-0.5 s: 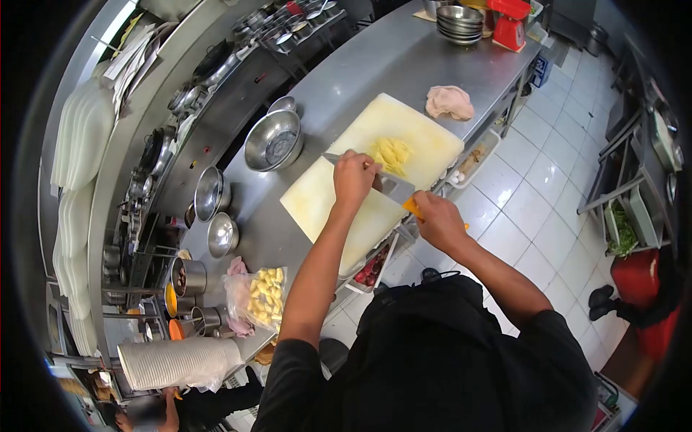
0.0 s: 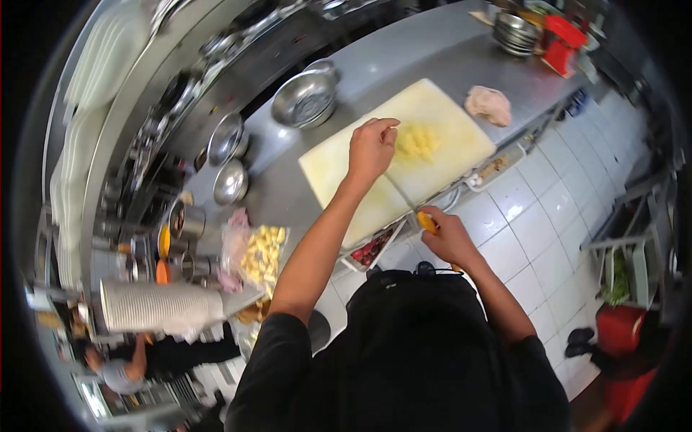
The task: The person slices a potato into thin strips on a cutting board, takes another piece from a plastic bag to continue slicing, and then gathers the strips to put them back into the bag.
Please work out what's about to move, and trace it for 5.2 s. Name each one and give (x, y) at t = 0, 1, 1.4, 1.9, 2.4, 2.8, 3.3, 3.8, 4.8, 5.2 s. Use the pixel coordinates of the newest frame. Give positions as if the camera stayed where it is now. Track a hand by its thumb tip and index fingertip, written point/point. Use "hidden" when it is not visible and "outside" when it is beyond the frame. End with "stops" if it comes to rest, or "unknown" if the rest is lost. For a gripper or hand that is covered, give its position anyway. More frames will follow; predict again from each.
chef's knife with orange handle: (409, 202) (394, 193) (374, 178) (364, 184) stops
clear plastic bag of peeled potato pieces: (257, 255) (257, 255) (257, 255) (257, 251) (236, 259) (244, 258) (244, 251) (259, 251) stops
left hand: (393, 132)/(395, 122) (272, 278)/(268, 272) (210, 272)/(207, 268) (257, 255)/(257, 251) (255, 284)/(239, 279) (268, 290)/(251, 281) (234, 266)/(228, 256) (255, 260)/(249, 250) (213, 273)/(218, 263) (221, 268)/(229, 255)
right hand: (425, 235)/(423, 208) (412, 231)/(405, 210) (383, 219)/(377, 197) (374, 227)/(368, 208) (266, 271)/(259, 257) (240, 244)/(245, 221) (266, 249)/(269, 229) (267, 259)/(269, 241) (256, 245)/(261, 231) (274, 243)/(278, 229)

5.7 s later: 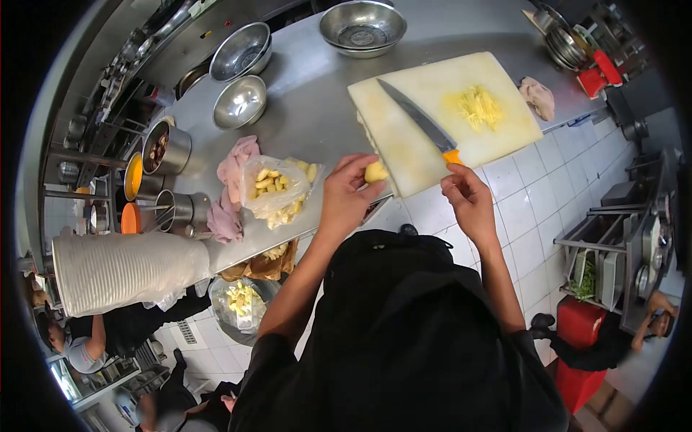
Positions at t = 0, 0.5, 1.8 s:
peeled yellow potato piece: (375, 172) (416, 152) (406, 134)
left hand: (381, 184)/(377, 157) (412, 158)/(421, 144) (404, 133)/(404, 121)
right hand: (444, 185)/(447, 168) (473, 180)/(475, 160) (460, 181)/(462, 152)

